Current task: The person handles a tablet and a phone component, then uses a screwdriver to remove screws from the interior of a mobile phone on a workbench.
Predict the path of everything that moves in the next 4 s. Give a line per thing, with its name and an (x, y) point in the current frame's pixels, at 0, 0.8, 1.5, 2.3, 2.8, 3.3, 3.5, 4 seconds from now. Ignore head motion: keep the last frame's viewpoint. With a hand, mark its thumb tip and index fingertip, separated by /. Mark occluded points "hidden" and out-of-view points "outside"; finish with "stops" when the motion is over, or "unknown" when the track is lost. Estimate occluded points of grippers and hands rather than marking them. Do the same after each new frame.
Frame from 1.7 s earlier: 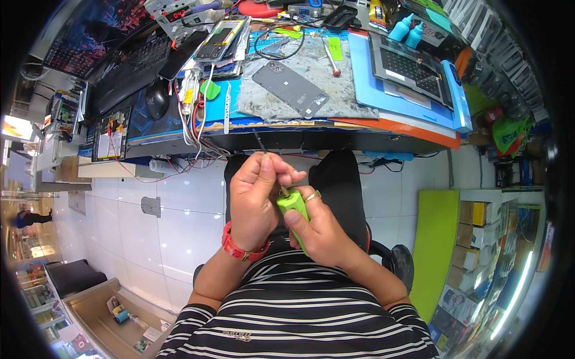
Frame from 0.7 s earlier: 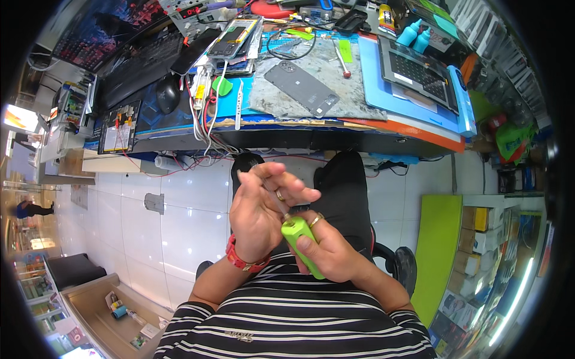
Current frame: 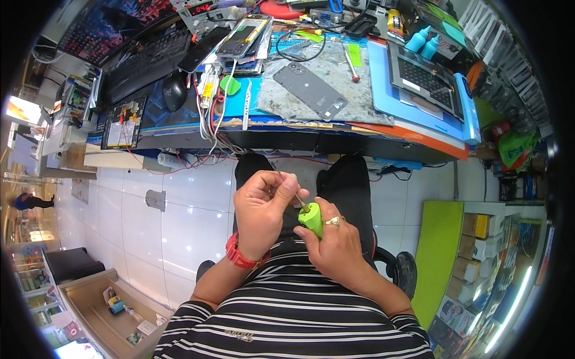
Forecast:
green-handled electric rotary tool: (311, 218) (332, 231) (359, 216) (369, 215) (368, 215) (359, 220) (361, 218) (330, 184)
dark gray phone back cover: (310, 91) (310, 91) (310, 91) (309, 97) (310, 96) (310, 96) (310, 96) (313, 104)
left hand: (291, 178)/(291, 180) (184, 124)/(197, 122) (272, 174)/(269, 167) (304, 126)/(305, 103) (307, 176)/(316, 161) (273, 218)/(271, 213) (285, 199)/(287, 191) (310, 128)/(307, 112)
right hand: (296, 230)/(316, 200) (321, 239)/(334, 218) (349, 221)/(357, 207) (360, 219)/(366, 205) (358, 219)/(364, 206) (349, 225)/(357, 209) (351, 223)/(358, 207) (329, 171)/(325, 173)

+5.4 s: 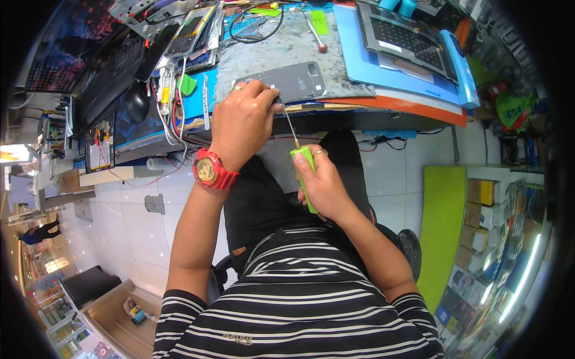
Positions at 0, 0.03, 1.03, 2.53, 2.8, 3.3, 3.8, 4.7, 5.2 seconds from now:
green-handled electric rotary tool: (304, 167) (303, 167) (307, 169) (307, 169) (309, 168) (307, 167) (312, 166) stops
right hand: (295, 154)/(297, 160) (295, 154)/(296, 160) (306, 146)/(298, 158) (308, 146)/(300, 159) (310, 146)/(301, 158) (305, 146)/(298, 157) (313, 143)/(303, 153) (314, 141)/(305, 153) (317, 140)/(308, 150)

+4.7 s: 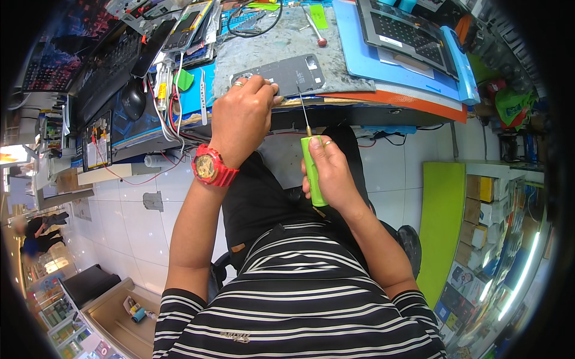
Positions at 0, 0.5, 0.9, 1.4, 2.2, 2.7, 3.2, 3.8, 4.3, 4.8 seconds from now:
left hand: (274, 98)/(274, 91) (275, 98)/(274, 91) (275, 99)/(273, 90) (275, 98)/(273, 92) (275, 98)/(274, 91) (291, 97)/(282, 88) (295, 97)/(291, 87) (300, 95)/(289, 91) (306, 94)/(289, 91) (307, 93)/(288, 92)

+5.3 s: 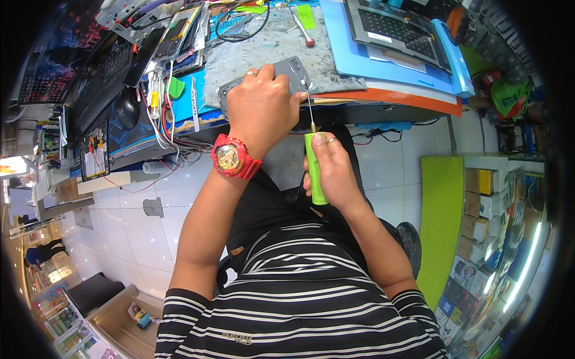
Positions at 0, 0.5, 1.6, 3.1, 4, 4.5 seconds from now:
green-handled electric rotary tool: (314, 158) (313, 156) (311, 156) (302, 172) (303, 171) (304, 166)
dark gray phone back cover: (265, 83) (265, 83) (265, 83) (277, 80) stops
left hand: (301, 95)/(278, 93) (300, 93)/(279, 93) (301, 93)/(279, 93) (264, 115)/(263, 83) stops
right hand: (317, 133)/(307, 144) (318, 131)/(305, 142) (317, 131)/(305, 142) (294, 158)/(294, 162) (295, 153)/(294, 163) (297, 147)/(295, 158)

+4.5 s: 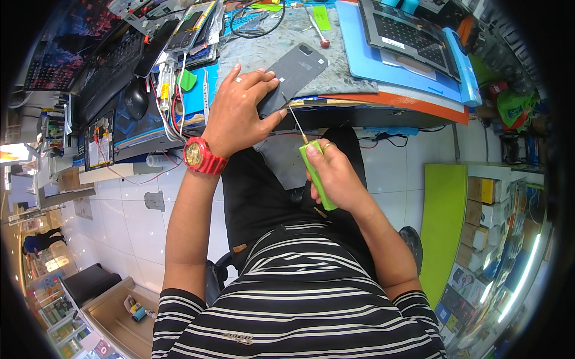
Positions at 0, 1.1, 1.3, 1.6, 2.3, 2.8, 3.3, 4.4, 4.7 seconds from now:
green-handled electric rotary tool: (314, 165) (319, 156) (313, 164) (326, 149) (315, 171) (315, 172) (316, 167) (305, 166) (306, 165)
dark gray phone back cover: (291, 77) (292, 75) (291, 75) (291, 76) (284, 67) stops
right hand: (308, 146)/(304, 157) (317, 131)/(311, 146) (312, 140)/(307, 154) (324, 123)/(316, 138) (308, 154)/(309, 161) (312, 153)/(309, 164) (314, 146)/(308, 157) (301, 147)/(297, 156) (304, 145)/(300, 155)

